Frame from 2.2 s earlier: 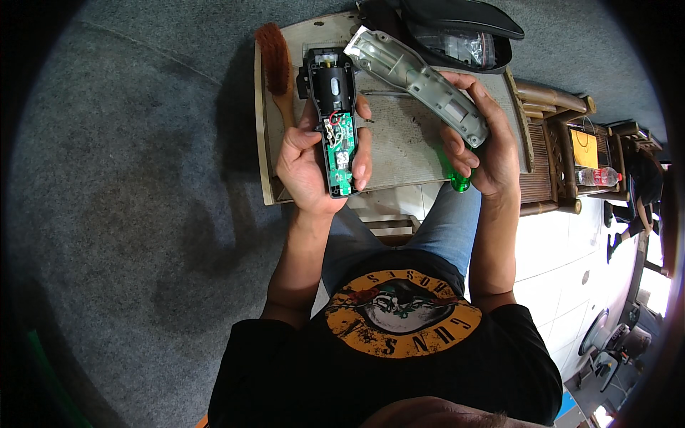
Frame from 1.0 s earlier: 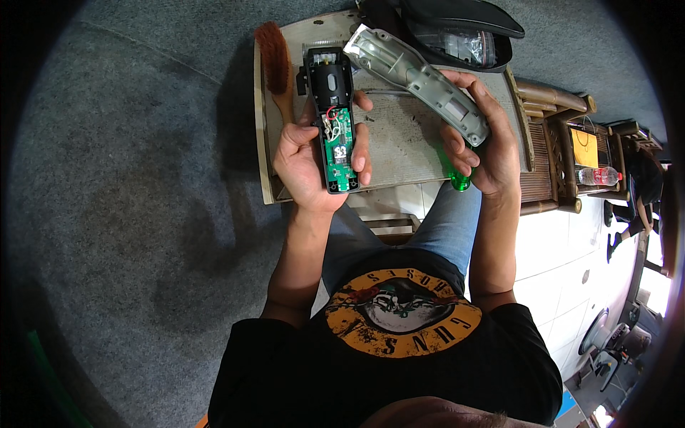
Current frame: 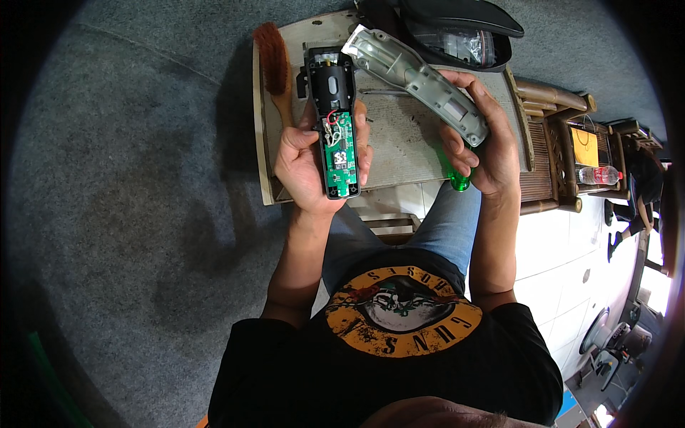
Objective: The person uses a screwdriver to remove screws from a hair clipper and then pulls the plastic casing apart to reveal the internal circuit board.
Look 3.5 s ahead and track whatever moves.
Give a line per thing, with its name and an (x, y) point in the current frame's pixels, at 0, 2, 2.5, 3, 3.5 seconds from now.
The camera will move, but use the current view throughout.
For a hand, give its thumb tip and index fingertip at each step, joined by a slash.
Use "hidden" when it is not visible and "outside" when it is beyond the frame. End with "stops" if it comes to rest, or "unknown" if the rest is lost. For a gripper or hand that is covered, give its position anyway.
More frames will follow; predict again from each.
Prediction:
black hair clipper body with exposed green circuit board: (335, 121) (339, 122) (341, 133) (342, 129) (356, 130)
left hand: (306, 128)/(340, 83) (307, 124)/(340, 90) (313, 101)/(361, 79) (325, 103)/(361, 81) (369, 129)/(371, 85)

